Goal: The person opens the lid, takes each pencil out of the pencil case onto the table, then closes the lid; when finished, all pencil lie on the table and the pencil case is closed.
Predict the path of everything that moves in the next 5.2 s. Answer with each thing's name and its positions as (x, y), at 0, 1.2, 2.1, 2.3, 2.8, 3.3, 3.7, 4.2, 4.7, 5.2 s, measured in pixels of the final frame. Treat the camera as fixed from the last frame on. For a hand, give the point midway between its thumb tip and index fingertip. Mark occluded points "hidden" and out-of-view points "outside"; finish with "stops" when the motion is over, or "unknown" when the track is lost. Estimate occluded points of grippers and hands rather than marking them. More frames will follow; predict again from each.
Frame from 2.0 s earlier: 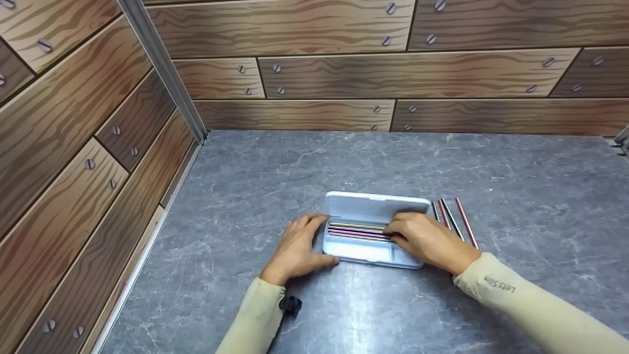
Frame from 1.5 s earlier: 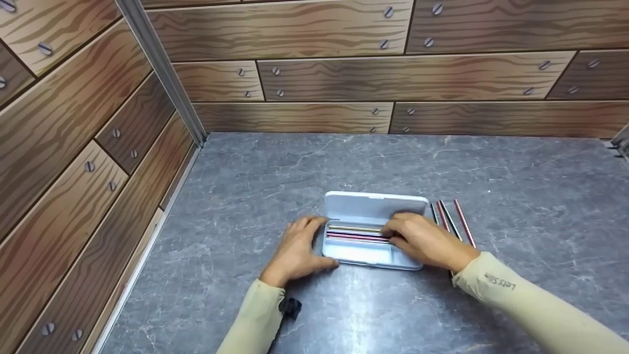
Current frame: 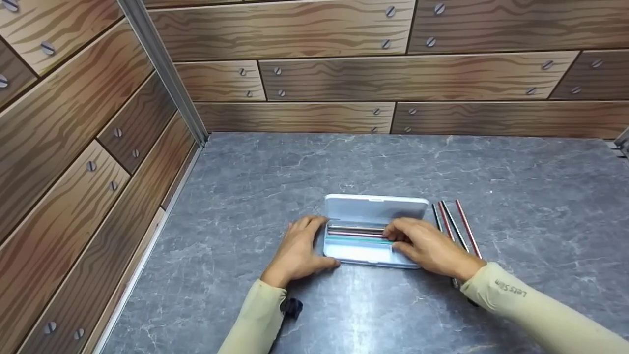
teal pencil: hidden (369, 238) (473, 219) (492, 219) (497, 229) (490, 240) (486, 239) stops
right hand: (394, 245) (403, 244) (500, 237) (515, 240) (519, 250) (501, 256) (494, 255) (488, 237) (416, 227) (397, 234)

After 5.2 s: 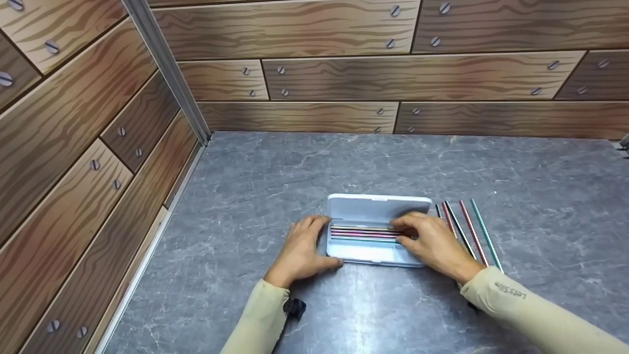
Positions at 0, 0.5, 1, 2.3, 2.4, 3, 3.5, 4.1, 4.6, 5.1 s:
red striped pencil: (371, 235) (372, 237) (370, 233) (479, 219) (487, 219) (514, 228) (510, 241) (514, 244) (516, 242) (514, 234)
right hand: (401, 235) (399, 238) (397, 239) (503, 237) (511, 239) (521, 247) (524, 254) (517, 251) (514, 251) (507, 241)

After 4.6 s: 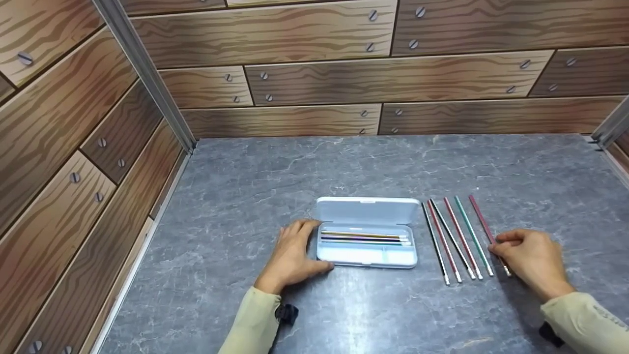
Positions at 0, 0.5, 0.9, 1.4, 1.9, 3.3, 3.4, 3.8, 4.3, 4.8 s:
yellow pencil: (364, 235) (364, 235) (364, 235) (364, 235) (359, 235) (440, 213) (457, 209) (498, 215) (500, 229) (498, 232)
right hand: (498, 244) (491, 235) (430, 228) (392, 237) (389, 240) (469, 230) (481, 230) (508, 237) (517, 246) (512, 249)

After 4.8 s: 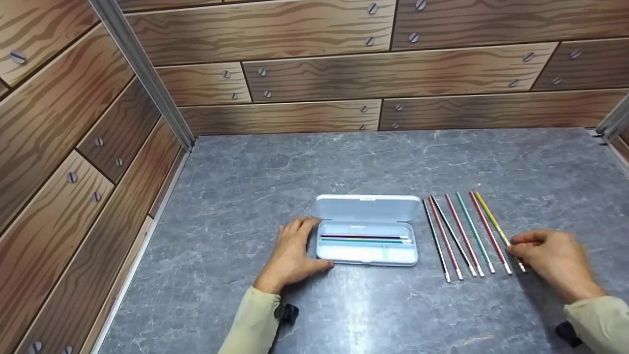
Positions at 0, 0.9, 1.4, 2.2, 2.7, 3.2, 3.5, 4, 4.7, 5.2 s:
yellow pencil: (500, 231) (492, 215) stops
black pencil: (365, 237) (365, 237) (365, 237) (365, 237) (363, 237) (363, 236) (363, 229) (402, 210) (501, 213) (514, 228)
right hand: (514, 245) (480, 225) (410, 232) (393, 239) (392, 238) (393, 239) (397, 237) (440, 227) (522, 237) (533, 244)

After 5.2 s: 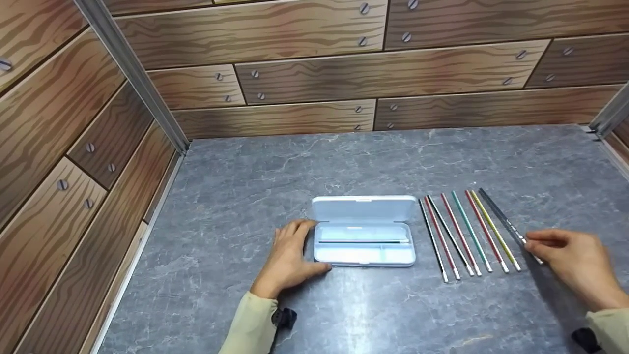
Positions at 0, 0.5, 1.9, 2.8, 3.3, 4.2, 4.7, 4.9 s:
black pencil: (510, 226) (504, 227) (497, 221) stops
teal pencil: (363, 242) (363, 242) (363, 242) (360, 235) (362, 229) (470, 205) (514, 210) (516, 220)
right hand: (529, 241) (520, 242) (394, 237) (391, 240) (394, 239) (496, 228) (523, 231) (529, 238)

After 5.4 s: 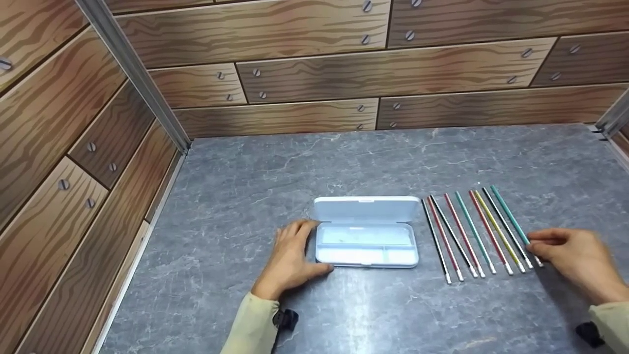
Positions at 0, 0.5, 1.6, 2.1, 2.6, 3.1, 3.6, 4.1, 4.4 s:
teal pencil: hidden hidden hidden (359, 247) (359, 247) (361, 245) (370, 253) (390, 245) (428, 232)
right hand: (532, 242) (524, 228) (399, 236) (390, 248) (389, 248) (388, 248) (397, 251) (424, 249) (458, 247)

